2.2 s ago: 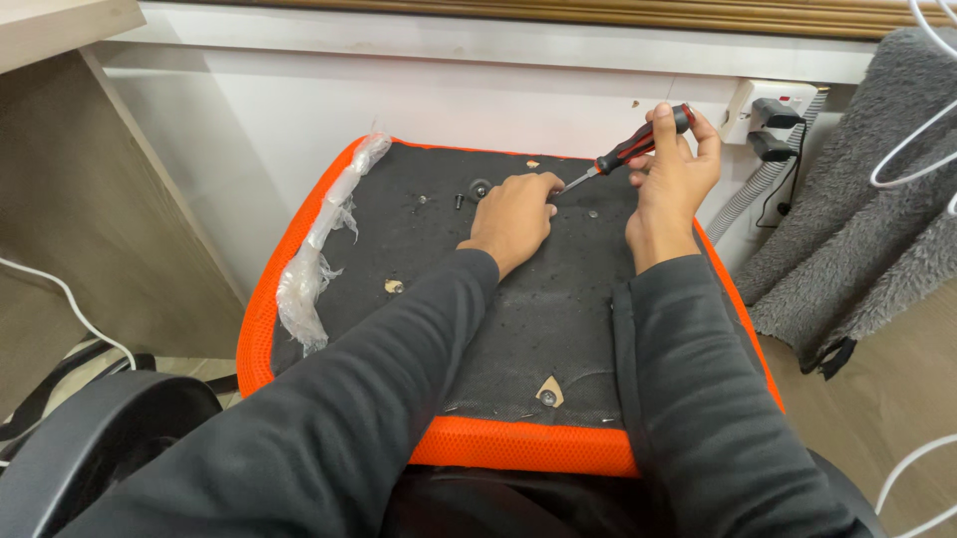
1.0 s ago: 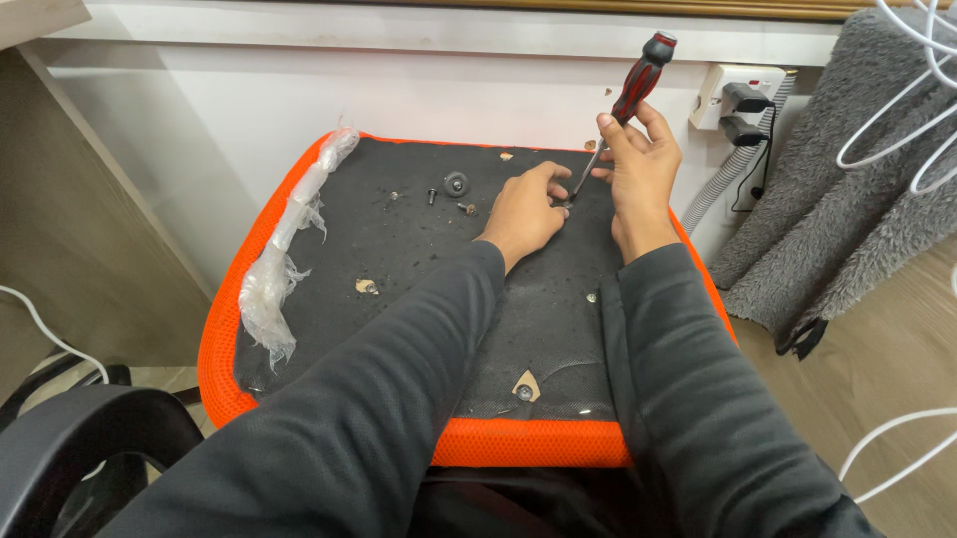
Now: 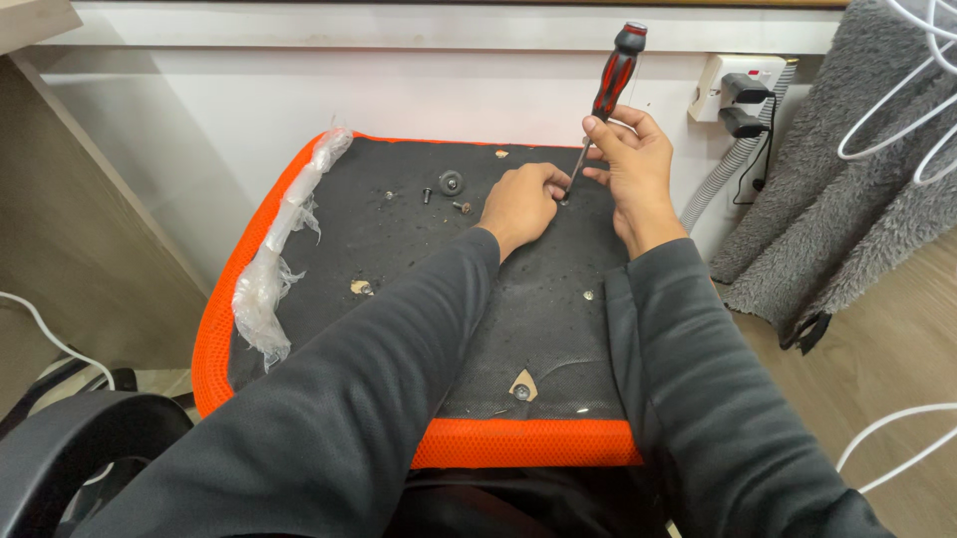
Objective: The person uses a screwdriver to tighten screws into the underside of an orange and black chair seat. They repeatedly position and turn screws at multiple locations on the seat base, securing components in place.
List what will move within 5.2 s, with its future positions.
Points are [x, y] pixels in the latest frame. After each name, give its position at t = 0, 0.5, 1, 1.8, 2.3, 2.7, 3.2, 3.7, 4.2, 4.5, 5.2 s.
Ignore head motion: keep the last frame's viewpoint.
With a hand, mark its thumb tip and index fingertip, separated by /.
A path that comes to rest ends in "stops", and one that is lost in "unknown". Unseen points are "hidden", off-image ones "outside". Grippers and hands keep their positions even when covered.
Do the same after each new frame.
red and black screwdriver: [603, 108] [598, 107] [596, 110] [591, 111] [592, 112] [588, 110] [584, 106] stops
left hand: [545, 192]/[564, 185] [565, 178]/[572, 172] [564, 185]/[568, 184] stops
right hand: [585, 121]/[601, 112] [586, 121]/[594, 112] [581, 121]/[595, 113] [570, 124]/[586, 117] [577, 123]/[586, 118] [581, 124]/[593, 107] [567, 116]/[581, 112] [577, 115]/[584, 111] [577, 117]/[580, 113] [564, 120]/[579, 116] [576, 120]/[577, 114]

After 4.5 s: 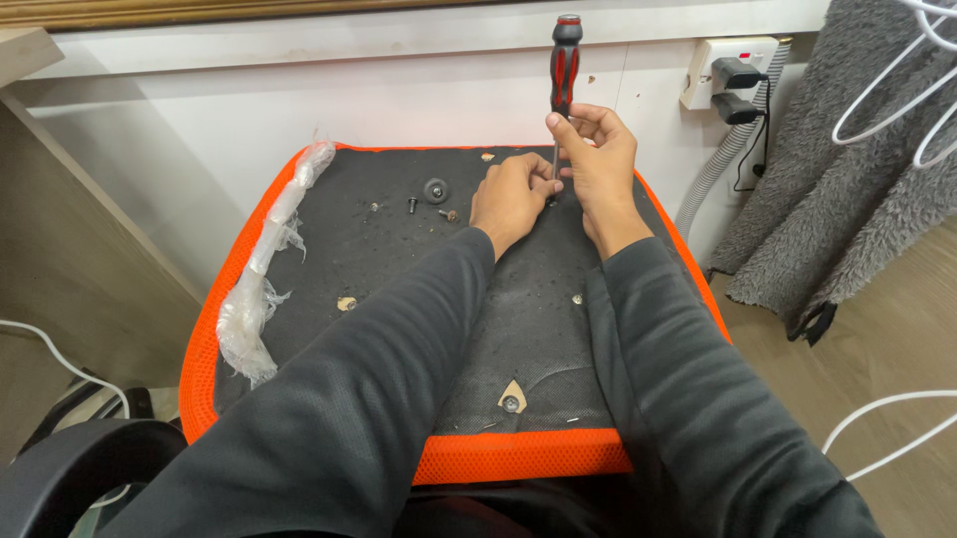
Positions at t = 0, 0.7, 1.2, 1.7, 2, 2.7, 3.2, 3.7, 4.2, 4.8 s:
left hand: [558, 183]/[550, 185] [555, 183]/[551, 169] [560, 187]/[549, 180] [560, 185]/[552, 184] [553, 181]/[556, 172] [550, 178]/[546, 173] [546, 173]/[543, 173] [538, 178]/[546, 171] [541, 183]/[537, 180] [542, 186]/[541, 182]

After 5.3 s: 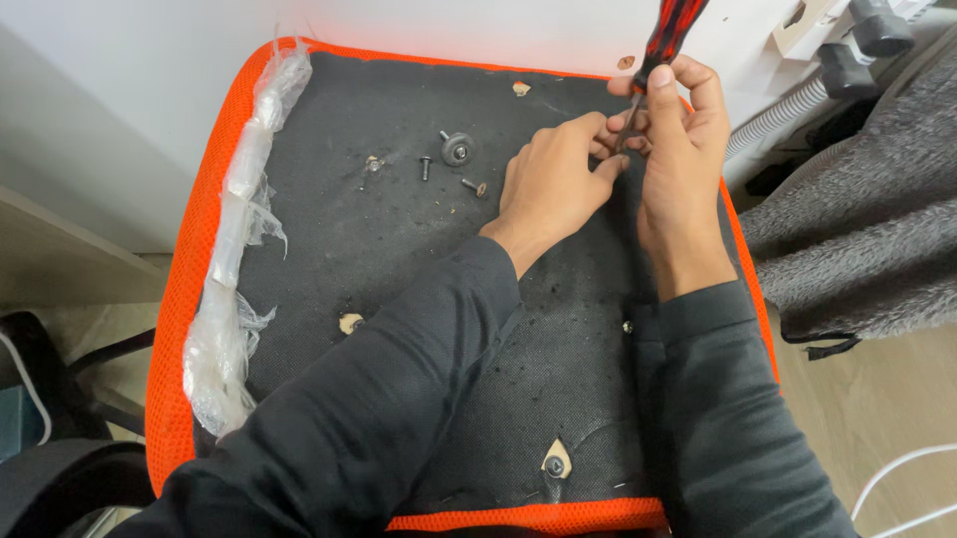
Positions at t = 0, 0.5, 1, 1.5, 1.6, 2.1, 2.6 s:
red and black screwdriver: [653, 63] [644, 66] [652, 64] [630, 62] [625, 65] [612, 74] [590, 86]
left hand: [623, 165]/[609, 152] [623, 161]/[605, 152] [611, 160]/[617, 146] [618, 160]/[604, 153] [618, 161]/[606, 153] [611, 187]/[601, 165] [605, 197]/[593, 170]
right hand: [662, 70]/[654, 64] [656, 74]/[650, 61] [657, 74]/[652, 62] [634, 76]/[634, 57] [623, 79]/[629, 57] [607, 91]/[620, 76] [582, 101]/[599, 90]

